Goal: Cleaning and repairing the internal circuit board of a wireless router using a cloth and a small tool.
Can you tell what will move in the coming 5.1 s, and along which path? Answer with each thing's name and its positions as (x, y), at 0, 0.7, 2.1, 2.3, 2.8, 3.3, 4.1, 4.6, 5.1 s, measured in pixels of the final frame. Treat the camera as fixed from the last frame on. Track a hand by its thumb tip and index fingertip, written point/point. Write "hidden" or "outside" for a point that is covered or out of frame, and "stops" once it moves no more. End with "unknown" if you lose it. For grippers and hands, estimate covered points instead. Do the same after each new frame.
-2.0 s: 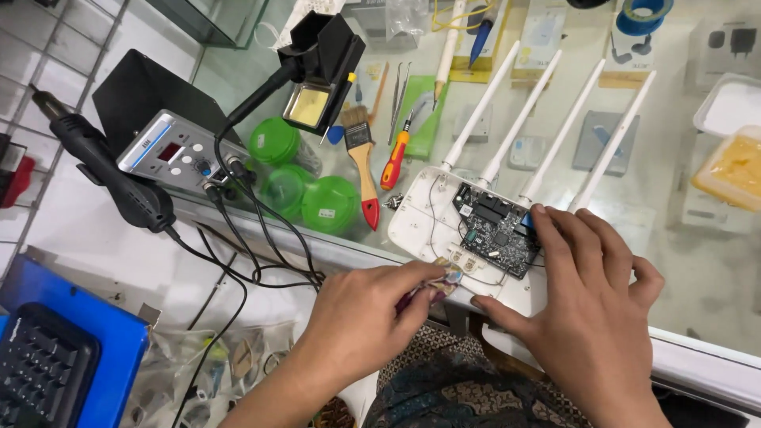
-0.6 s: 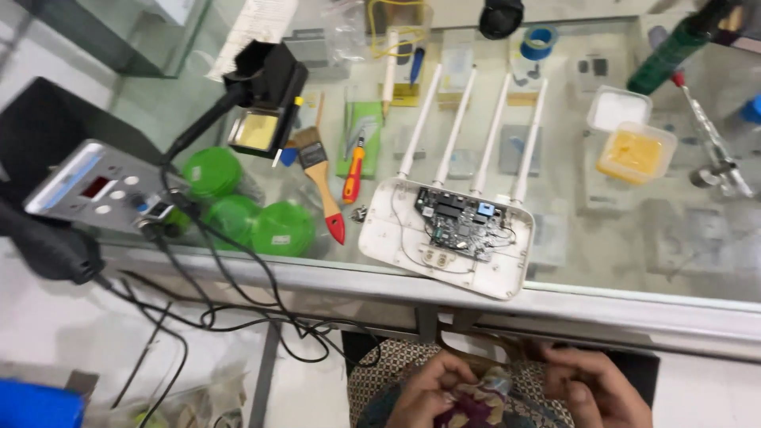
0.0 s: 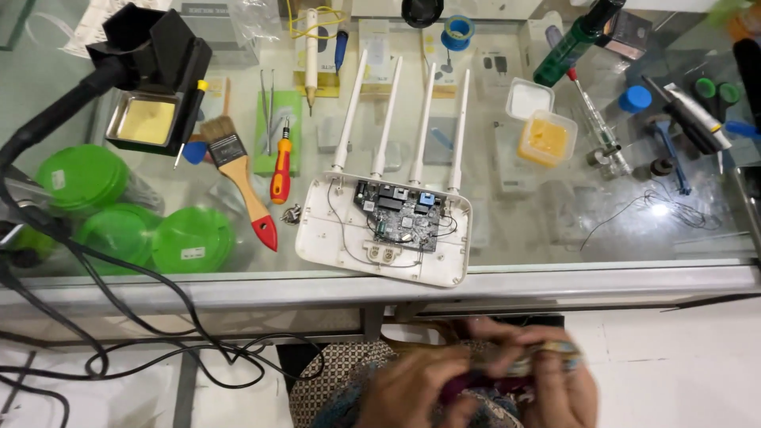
patterned maroon cloth: (523, 369) (483, 221) (471, 196) (589, 184) (587, 173) (581, 173) (576, 148) (588, 155) (604, 196)
left hand: (466, 391)/(461, 361) (360, 250)/(334, 212) (344, 245)/(317, 190) (343, 245)/(316, 189) (345, 244)/(316, 189) (399, 281)/(319, 195) (443, 286)/(410, 181) stops
right hand: (544, 353)/(514, 339) (493, 239)/(490, 230) (493, 204)/(486, 206) (529, 233)/(477, 219) (513, 229)/(479, 223) (516, 244)/(493, 242) (521, 212)/(496, 218) (531, 222)/(493, 221) (531, 260)/(483, 246)

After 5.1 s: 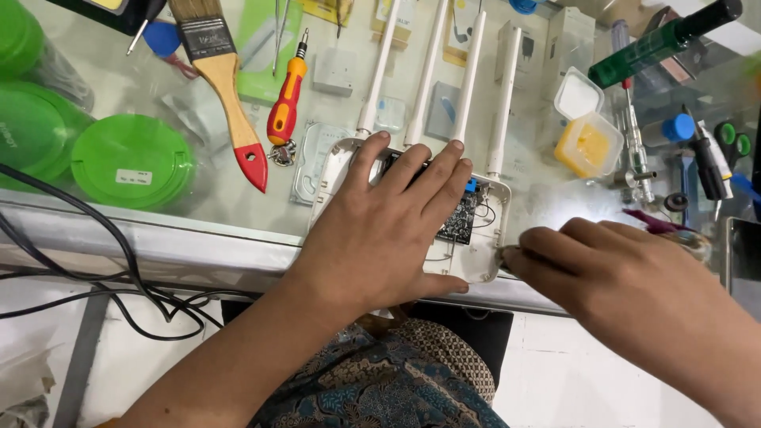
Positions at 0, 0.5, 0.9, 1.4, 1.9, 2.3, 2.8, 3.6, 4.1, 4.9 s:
patterned maroon cloth: (675, 235) (661, 228) (511, 269) (515, 265) (501, 270) (548, 227) (488, 274) (568, 311) (565, 330) (616, 360)
opened white router with four antennas: (413, 210) (414, 210) (413, 212) (416, 210) (414, 211) (416, 211) (418, 215) (430, 213) stops
left hand: (467, 292)/(466, 161) (470, 289)/(464, 159) (470, 292)/(464, 161) (469, 289)/(467, 159) (470, 288)/(469, 160) (472, 291)/(470, 160) (474, 286)/(474, 156) (488, 341)/(497, 333) (529, 369)/(499, 388) (597, 356)/(597, 322)
right hand: (563, 279)/(515, 254) (541, 279)/(534, 283) (535, 278)/(496, 272) (523, 254)/(512, 284) (543, 267)/(515, 277) (558, 246)/(532, 230) (508, 276)/(467, 275) (559, 322)/(579, 285) (605, 371)/(579, 274) (608, 318)/(599, 285)

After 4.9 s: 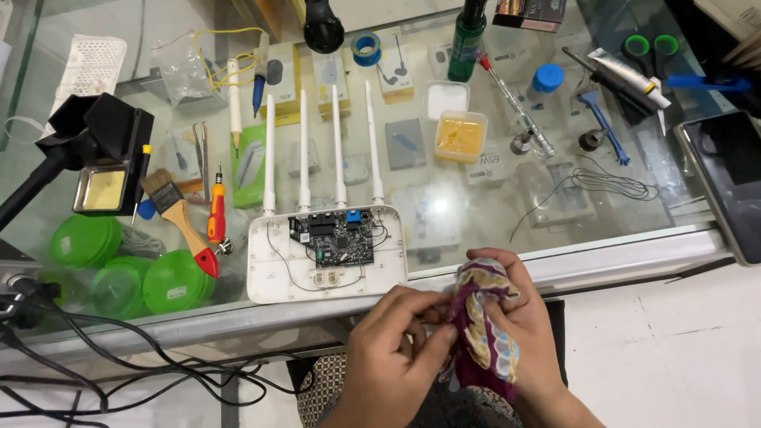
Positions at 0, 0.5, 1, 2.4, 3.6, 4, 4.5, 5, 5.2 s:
patterned maroon cloth: (485, 327) (463, 338) (440, 349) (400, 322) (406, 334) (386, 386) (408, 307) (346, 371) (362, 376)

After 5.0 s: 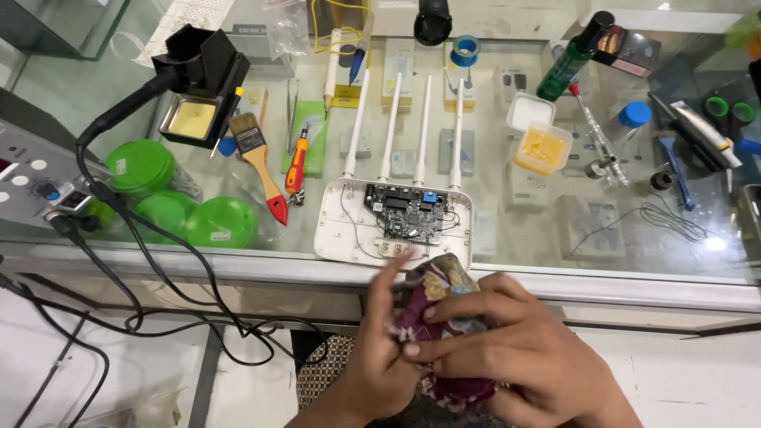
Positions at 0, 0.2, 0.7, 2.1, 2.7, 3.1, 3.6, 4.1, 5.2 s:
patterned maroon cloth: (446, 327) (454, 337) (498, 285) (419, 359) (421, 351) (407, 357) (391, 364) (394, 280) (403, 260)
left hand: (423, 342)/(433, 281) (429, 341)/(432, 307) (428, 308)/(424, 306) (426, 341)/(404, 325) (456, 343)/(474, 310) (467, 382)/(476, 368) (400, 344)/(411, 348) (374, 304)/(387, 279) (402, 292)/(407, 253)
right hand: (484, 379)/(437, 369) (515, 387)/(477, 377) (534, 242)/(523, 253) (433, 324)/(405, 307) (428, 348)/(419, 357) (437, 395)/(406, 386) (411, 392)/(391, 343) (442, 293)/(465, 182) (429, 294)/(458, 202)

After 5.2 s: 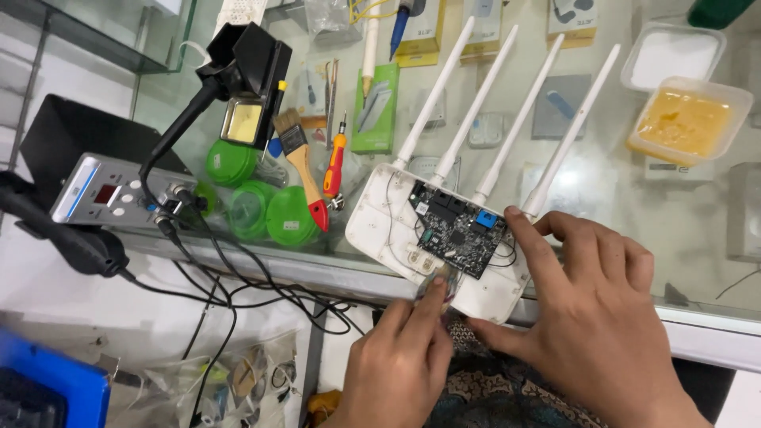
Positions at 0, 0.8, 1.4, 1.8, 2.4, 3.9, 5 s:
patterned maroon cloth: (440, 285) (428, 288) (432, 282) (444, 305) (441, 303) (430, 272) (370, 292)
left hand: (438, 322)/(444, 278) (421, 326)/(433, 284) (418, 324)/(433, 280) (422, 337)/(441, 296) (427, 336)/(441, 290) (407, 268)/(443, 264) (356, 309)/(381, 268)

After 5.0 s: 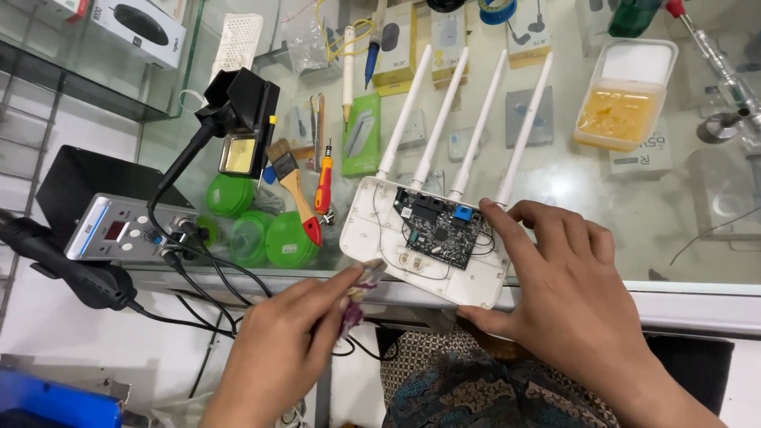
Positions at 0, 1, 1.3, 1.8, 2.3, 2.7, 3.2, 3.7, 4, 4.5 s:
patterned maroon cloth: (360, 292) (414, 286) (422, 287) (328, 292) (360, 273) (381, 267) (384, 269) (372, 258) (370, 242) (369, 246)
left hand: (349, 310)/(369, 269) (393, 290)/(416, 278) (398, 293)/(424, 281) (327, 297)/(335, 264) (346, 297)/(359, 264) (370, 298)/(378, 259) (379, 298)/(378, 253) (361, 278)/(372, 246) (350, 255)/(369, 244) (347, 255)/(356, 247)
right hand: (464, 317)/(489, 204) (461, 315)/(489, 207) (462, 316)/(487, 206) (471, 330)/(493, 197) (433, 311)/(451, 201) (427, 296)/(453, 200) (427, 290)/(456, 203) (430, 296)/(457, 203) stops

